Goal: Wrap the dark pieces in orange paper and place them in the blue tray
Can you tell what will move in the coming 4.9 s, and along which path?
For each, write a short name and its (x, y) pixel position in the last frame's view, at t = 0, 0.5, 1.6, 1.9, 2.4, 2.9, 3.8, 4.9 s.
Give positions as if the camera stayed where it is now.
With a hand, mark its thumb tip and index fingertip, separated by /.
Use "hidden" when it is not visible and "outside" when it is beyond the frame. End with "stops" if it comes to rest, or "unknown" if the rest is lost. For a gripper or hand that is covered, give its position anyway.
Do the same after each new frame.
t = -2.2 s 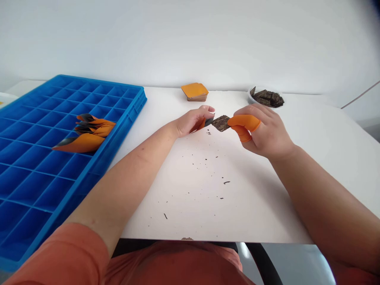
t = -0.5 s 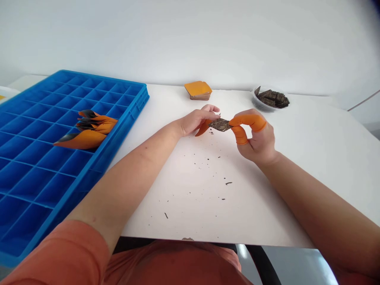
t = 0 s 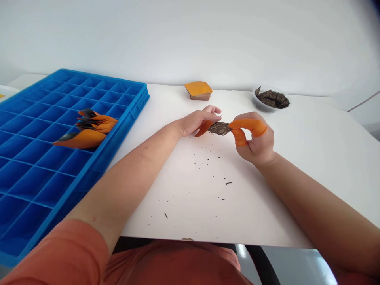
dark flat rectangular piece: (220, 127) (219, 128) (223, 132) (221, 130) (222, 133) (239, 108) (224, 117) (224, 117)
orange paper pouch: (204, 128) (205, 128) (205, 131) (199, 130) (199, 128) (207, 120) stops
left hand: (221, 117)/(221, 115) (220, 117)/(220, 114) (215, 116)/(220, 123) (217, 123)/(219, 128) (214, 124)/(217, 123) (208, 103)/(206, 112) (217, 97)/(197, 111) (213, 95)/(197, 110)
right hand: (236, 127)/(228, 127) (232, 127)/(225, 126) (238, 126)/(230, 127) (238, 129)/(231, 130) (239, 128)/(232, 130) (254, 110)/(247, 108) (228, 116)/(231, 121) (229, 117)/(232, 121)

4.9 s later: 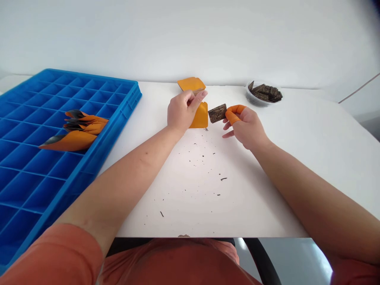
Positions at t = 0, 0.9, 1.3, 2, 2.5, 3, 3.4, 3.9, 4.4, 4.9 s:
left hand: (205, 90)/(190, 106) (211, 92)/(191, 110) (214, 94)/(195, 110) (213, 88)/(192, 108) (210, 85)/(194, 105) (208, 84)/(194, 105) (210, 85)/(194, 106) (210, 86)/(191, 106) (212, 90)/(192, 109) (206, 88)/(189, 107)

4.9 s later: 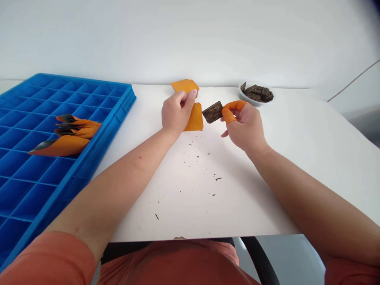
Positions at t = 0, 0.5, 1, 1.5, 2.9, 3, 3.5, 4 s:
left hand: (198, 90)/(182, 109) (199, 91)/(181, 108) (198, 90)/(181, 108) (197, 91)/(181, 109) (200, 91)/(183, 109) (201, 93)/(184, 110) (200, 95)/(187, 111) (202, 92)/(190, 110)

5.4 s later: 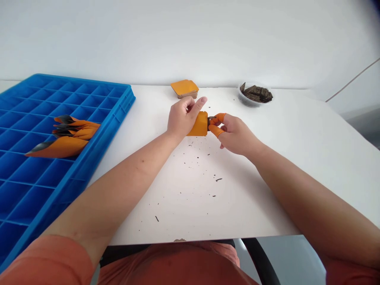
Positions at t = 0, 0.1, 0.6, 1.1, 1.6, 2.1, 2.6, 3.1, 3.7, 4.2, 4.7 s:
left hand: (208, 96)/(189, 114) (212, 99)/(192, 115) (217, 106)/(190, 117) (215, 104)/(191, 118) (217, 106)/(192, 119) (216, 104)/(191, 117) (217, 102)/(191, 116) (211, 96)/(190, 114) (203, 88)/(187, 112) (201, 85)/(188, 111) (207, 90)/(191, 112)
right hand: (211, 129)/(211, 129) (211, 129)/(212, 129) (212, 121)/(216, 132) (216, 120)/(221, 130) (218, 126)/(230, 136) (219, 125)/(229, 134) (218, 126)/(227, 135) (212, 124)/(208, 115) (206, 125)/(204, 110) (205, 127)/(205, 110) (205, 127)/(203, 114)

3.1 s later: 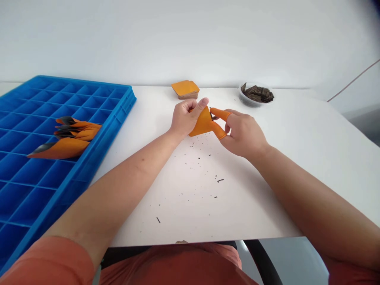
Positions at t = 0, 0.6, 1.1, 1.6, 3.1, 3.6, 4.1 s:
orange paper pouch: (203, 123) (200, 119) (202, 119) (202, 121) (220, 121) (243, 84) (85, 93)
left hand: (213, 97)/(191, 115) (204, 89)/(188, 113) (202, 86)/(189, 112) (208, 91)/(192, 113) (223, 113)/(215, 118) (229, 133)/(223, 116) unknown
right hand: (213, 124)/(209, 115) (207, 126)/(205, 111) (206, 128)/(206, 111) (207, 127)/(204, 115) (225, 115)/(227, 107) (256, 78)/(276, 63) (86, 79)/(81, 69)

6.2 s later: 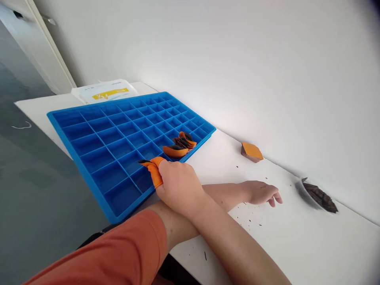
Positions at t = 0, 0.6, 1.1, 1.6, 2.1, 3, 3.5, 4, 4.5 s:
orange paper pouch: (150, 165) (149, 166) (156, 154) (157, 155) (159, 151) (186, 142) (180, 141) (181, 140) (180, 137)
right hand: (153, 171)/(156, 174) (151, 169)/(156, 172) (158, 160)/(159, 167) (162, 164)/(159, 159) (163, 158)/(165, 157) (191, 143)/(198, 141) (188, 146)/(190, 141) stops

